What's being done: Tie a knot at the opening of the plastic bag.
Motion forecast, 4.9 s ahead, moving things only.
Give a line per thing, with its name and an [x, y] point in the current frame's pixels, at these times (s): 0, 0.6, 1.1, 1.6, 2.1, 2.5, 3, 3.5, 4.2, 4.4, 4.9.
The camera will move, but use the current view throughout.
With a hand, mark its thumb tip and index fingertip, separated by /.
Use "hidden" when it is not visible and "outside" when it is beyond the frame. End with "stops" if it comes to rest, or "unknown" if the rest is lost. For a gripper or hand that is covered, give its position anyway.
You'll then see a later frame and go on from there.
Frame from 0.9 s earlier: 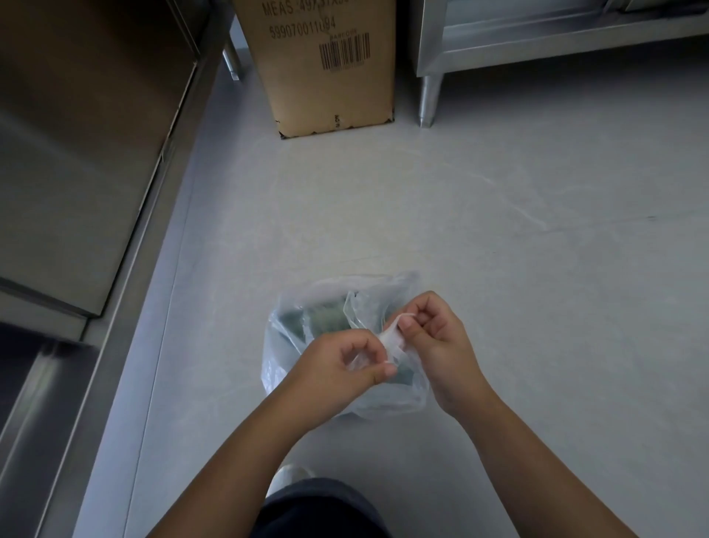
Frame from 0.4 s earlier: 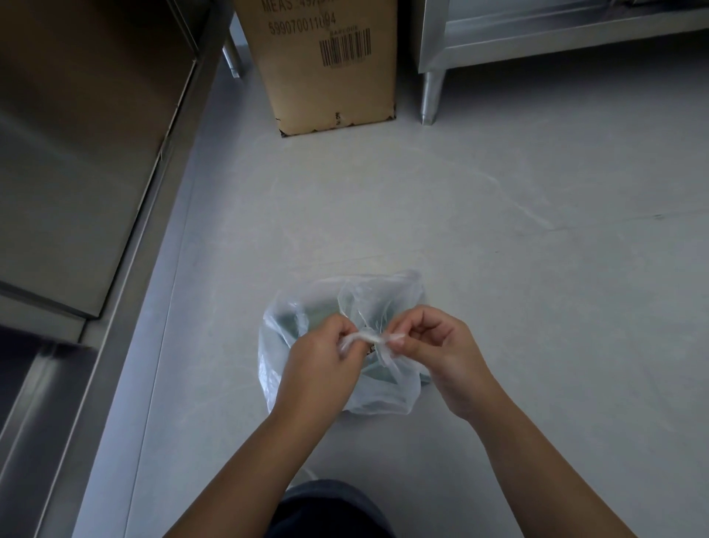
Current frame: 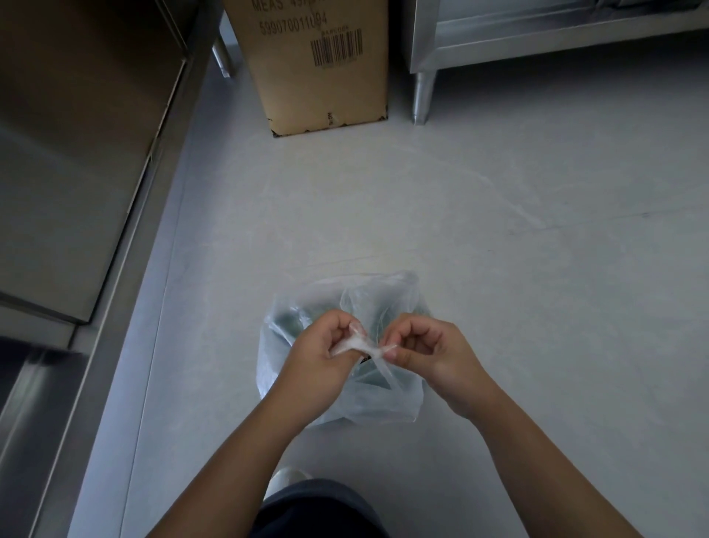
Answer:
left hand: [365, 342]/[367, 335] [312, 319]/[318, 341] [264, 346]/[270, 363] [299, 342]/[301, 341] [292, 323]/[307, 332] [276, 345]/[285, 348] [283, 331]/[300, 337] [352, 347]/[368, 344] [333, 337]/[396, 349] [330, 339]/[387, 345] [302, 361]/[304, 352]
right hand: [380, 354]/[390, 351] [413, 335]/[419, 344] [472, 341]/[473, 350] [429, 337]/[430, 336] [449, 329]/[444, 340] [473, 337]/[463, 346] [459, 327]/[449, 337] [391, 341]/[387, 341] [374, 359]/[375, 347] [383, 349]/[377, 351] [380, 323]/[367, 330]

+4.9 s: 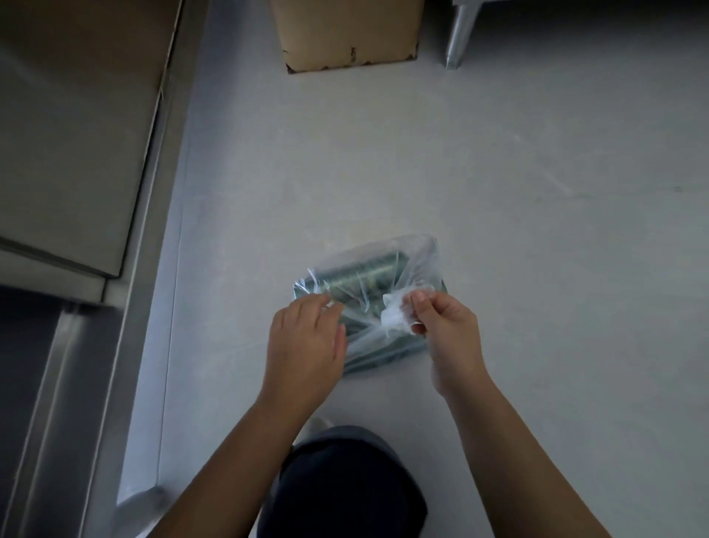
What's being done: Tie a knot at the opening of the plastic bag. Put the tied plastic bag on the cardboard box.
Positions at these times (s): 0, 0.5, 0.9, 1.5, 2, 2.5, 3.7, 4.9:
clear plastic bag of green rolls: [371, 305] [377, 323] hidden hidden hidden hidden hidden outside
left hand: [336, 326]/[335, 316] [143, 308]/[145, 254] unknown
right hand: [412, 293]/[402, 301] [462, 192]/[421, 199] unknown

